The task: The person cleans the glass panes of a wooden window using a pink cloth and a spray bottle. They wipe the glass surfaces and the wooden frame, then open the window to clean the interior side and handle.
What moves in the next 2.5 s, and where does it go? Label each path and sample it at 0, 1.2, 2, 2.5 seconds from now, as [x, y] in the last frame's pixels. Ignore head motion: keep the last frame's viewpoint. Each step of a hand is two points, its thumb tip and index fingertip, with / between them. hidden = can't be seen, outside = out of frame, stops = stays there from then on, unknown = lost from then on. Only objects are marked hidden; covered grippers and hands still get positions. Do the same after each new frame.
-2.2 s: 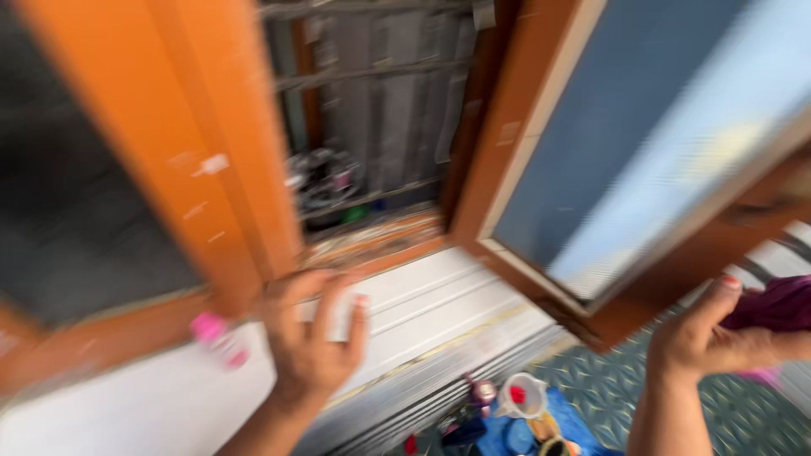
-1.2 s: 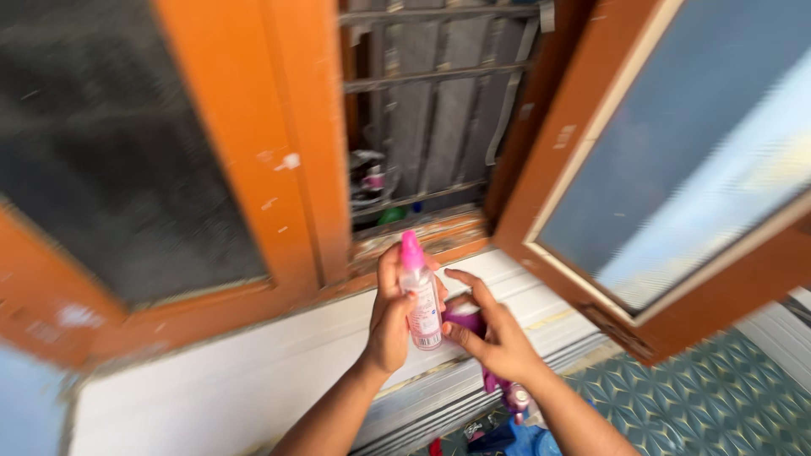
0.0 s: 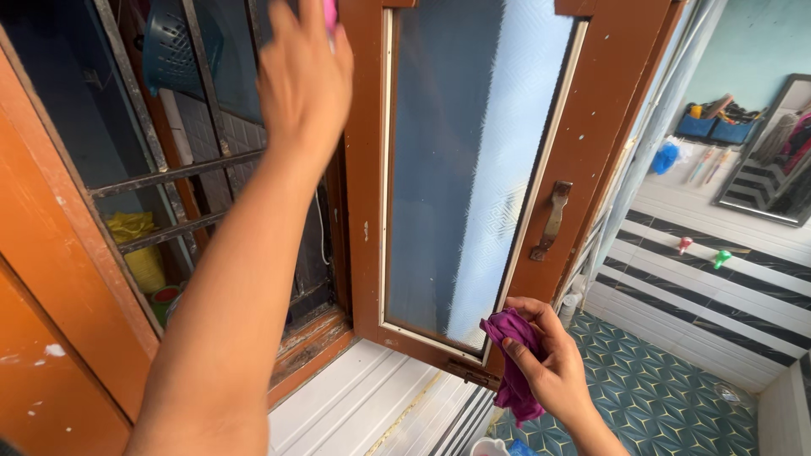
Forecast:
pink cloth: [514, 357] [502, 395] [487, 394] [426, 353]
clear spray bottle with pink cap: [329, 23] [383, 214] [310, 343] [273, 408]
left hand: [343, 34]/outside [395, 220]/[389, 188] [331, 346]/[303, 312] [310, 403]/[288, 397]
right hand: [506, 340]/[509, 304] [494, 377]/[497, 342] [484, 368]/[487, 338] [429, 311]/[413, 295]

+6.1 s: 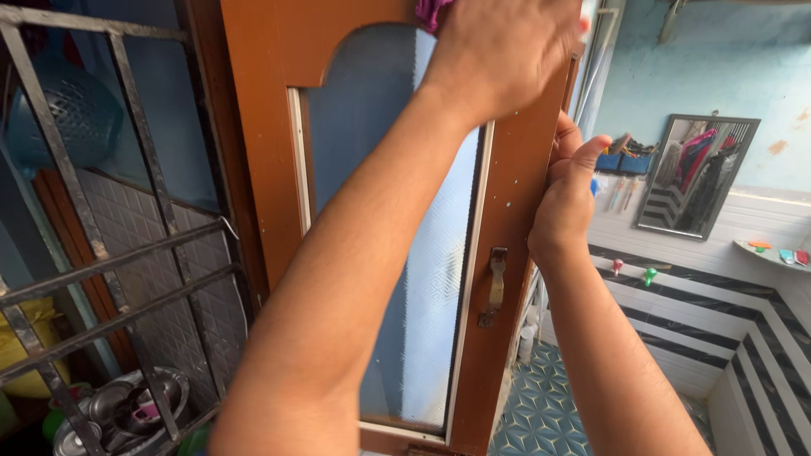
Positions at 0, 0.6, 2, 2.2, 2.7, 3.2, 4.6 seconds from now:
pink cloth: [432, 13] [502, 287] [507, 299] [497, 336] [495, 340] [473, 237] [481, 429]
left hand: [587, 32]/[575, 22] [520, 294]/[530, 277] [466, 192]/[475, 177] [467, 195]/[477, 180] [469, 201]/[477, 185] [459, 191]/[467, 188] [451, 341]/[455, 344]
right hand: [606, 140]/[542, 111] [605, 250]/[558, 231] [491, 327]/[499, 281] [494, 331]/[501, 303] [504, 331]/[504, 329] [454, 246]/[484, 199] [448, 445]/[484, 410]

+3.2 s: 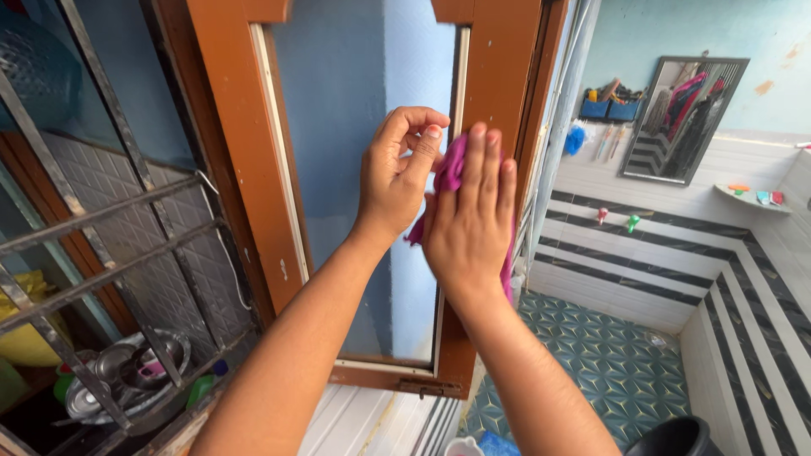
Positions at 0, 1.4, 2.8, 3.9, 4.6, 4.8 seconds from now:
pink cloth: [452, 177] [468, 363] [208, 87] [340, 54] [406, 233] [434, 177]
wooden window shutter with glass pane and handle: [361, 177] [374, 191] [396, 175] [397, 183] [396, 176] [393, 178]
left hand: [437, 129]/[444, 127] [436, 282]/[440, 284] [280, 1]/outside [392, 87]/[387, 43] [451, 257]/[447, 223] [472, 201]/[467, 152]
right hand: [435, 187]/[462, 137] [438, 379]/[470, 346] [486, 121]/[527, 87] [479, 114]/[523, 81] [503, 119]/[525, 81] [502, 112]/[529, 81]

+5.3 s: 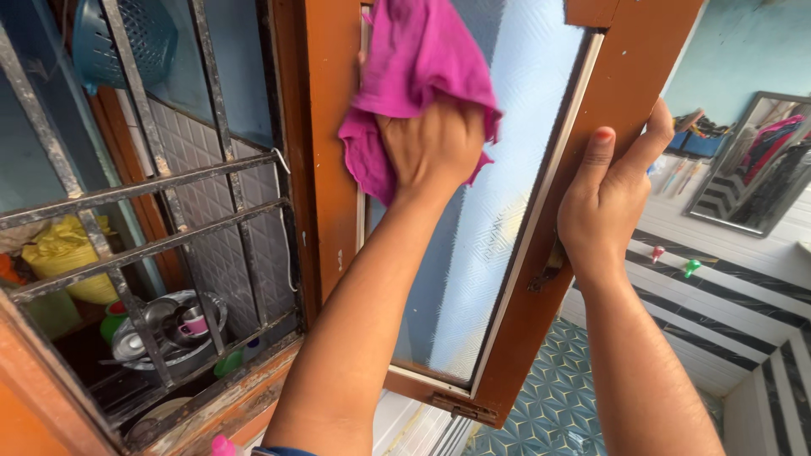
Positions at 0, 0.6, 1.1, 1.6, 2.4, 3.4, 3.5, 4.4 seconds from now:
pink cloth: [418, 76] [390, 238] [477, 261] [439, 363] [380, 344] [335, 337] [337, 350] [411, 424]
wooden window shutter with glass pane and handle: [469, 190] [461, 187] [461, 182] [457, 187] [453, 208] [462, 198] [458, 197] [448, 238]
left hand: [476, 85]/[452, 72] [468, 244]/[453, 202] [496, 290]/[484, 235] [437, 387]/[458, 361] [365, 350]/[369, 326] [370, 347]/[351, 323] [370, 358]/[366, 353] [417, 433]/[417, 413]
right hand: [607, 136]/[650, 105] [600, 140]/[645, 104] [609, 145]/[645, 110] [599, 150]/[637, 112] [522, 214]/[557, 169] [381, 351]/[373, 314] [383, 360]/[378, 323] [519, 344]/[555, 304]

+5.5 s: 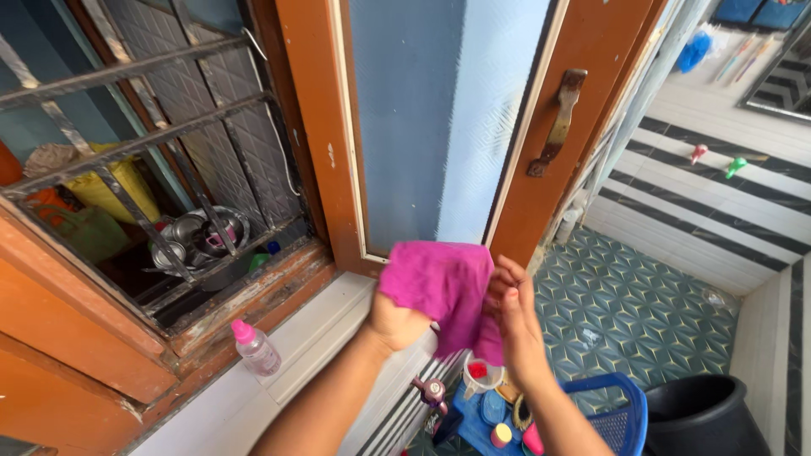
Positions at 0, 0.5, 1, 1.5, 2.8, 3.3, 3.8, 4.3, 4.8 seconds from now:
pink cloth: [446, 289] [417, 287] [418, 268] [416, 288] [381, 1] outside outside outside outside
wooden window shutter with glass pane and handle: [444, 108] [444, 108] [444, 108] [444, 108] [442, 25] [438, 30] [433, 38] [445, 42] [431, 34]
left hand: [407, 252]/[442, 246] [384, 309]/[406, 222] [335, 250]/[361, 259] [385, 256]/[396, 219] [339, 106]/[307, 79] [350, 108]/[327, 94] [356, 111]/[359, 85] [358, 116]/[356, 102] [348, 108]/[349, 85]
right hand: [508, 294]/[496, 267] [480, 280]/[457, 261] [492, 274]/[496, 274] [458, 281]/[454, 261] outside outside outside outside outside

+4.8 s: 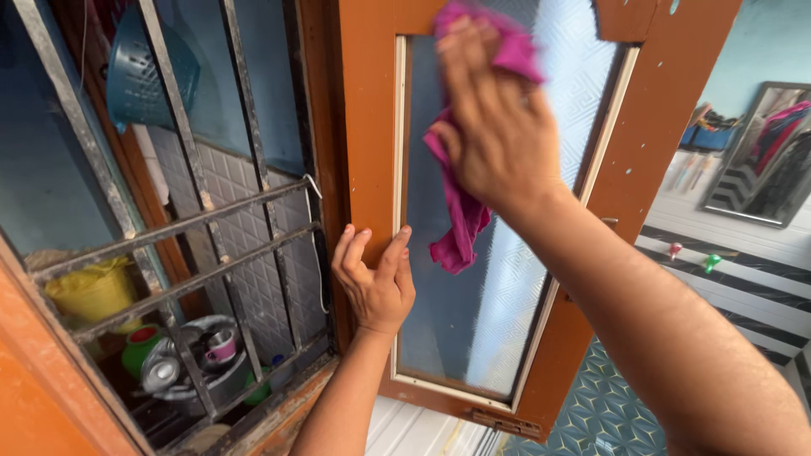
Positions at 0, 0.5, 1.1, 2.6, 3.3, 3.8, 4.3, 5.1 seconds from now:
pink cloth: [471, 139] [552, 156] [546, 255] [448, 284] [452, 391] [528, 422] [411, 185] [387, 386]
wooden window shutter with glass pane and handle: [501, 209] [494, 206] [496, 202] [498, 214] [496, 219] [492, 219] [507, 204] [502, 230]
left hand: [403, 249]/[407, 231] [408, 248]/[412, 230] [407, 250]/[410, 233] [376, 270]/[352, 249] [403, 256]/[378, 250] [381, 265]/[356, 246] [321, 256]/[334, 236] [401, 274]/[349, 244]
right hand: [435, 130]/[459, 42] [525, 137]/[572, 64] [498, 249]/[542, 203] [411, 323]/[411, 270] [470, 437]/[424, 416] [535, 392]/[529, 381] [350, 71]/[354, 29] [387, 434]/[367, 401]

